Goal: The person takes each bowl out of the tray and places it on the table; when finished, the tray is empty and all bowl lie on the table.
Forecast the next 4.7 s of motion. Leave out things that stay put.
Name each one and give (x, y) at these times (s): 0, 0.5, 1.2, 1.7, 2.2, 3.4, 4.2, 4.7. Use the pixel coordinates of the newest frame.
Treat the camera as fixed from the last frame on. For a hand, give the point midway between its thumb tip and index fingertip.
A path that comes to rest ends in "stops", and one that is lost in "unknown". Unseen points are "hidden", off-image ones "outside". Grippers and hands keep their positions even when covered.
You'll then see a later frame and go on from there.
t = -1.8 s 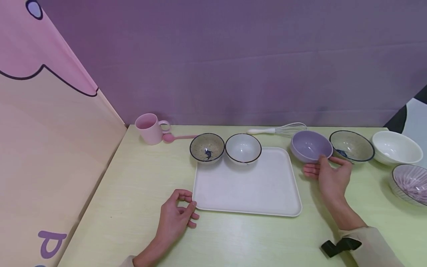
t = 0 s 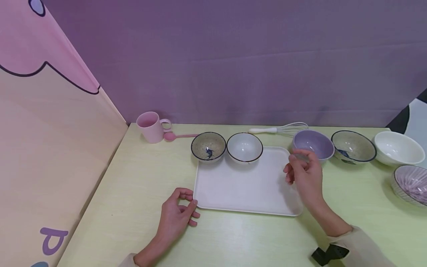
white bowl with dark rim: (245, 148) (245, 148) (245, 148) (244, 149) (246, 151) (287, 166) (333, 180) (351, 184)
right hand: (295, 154) (269, 151) (264, 146) (264, 145) (268, 149) (308, 165) (354, 181) (370, 186)

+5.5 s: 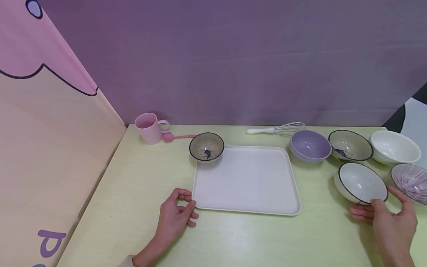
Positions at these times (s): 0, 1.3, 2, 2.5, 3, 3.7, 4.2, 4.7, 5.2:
right hand: (382, 190) (388, 187) (392, 188) (346, 180) (288, 172) (252, 157) (237, 147) (230, 143) (227, 143)

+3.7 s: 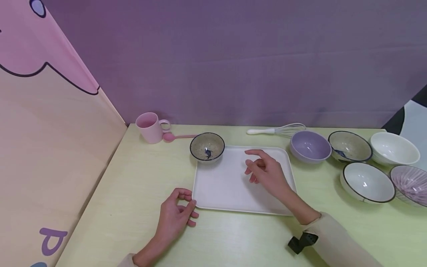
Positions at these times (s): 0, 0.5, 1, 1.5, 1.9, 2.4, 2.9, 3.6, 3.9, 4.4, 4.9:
beige bowl with blue fish: (207, 148) (207, 148) (207, 148) (207, 147) (208, 148) (209, 151) (220, 156) (248, 163) (262, 166) (290, 179) (296, 185)
right hand: (252, 157) (238, 148) (230, 143) (228, 143) (228, 144) (231, 147) (241, 152) (270, 161) (285, 165) (310, 179) (318, 186)

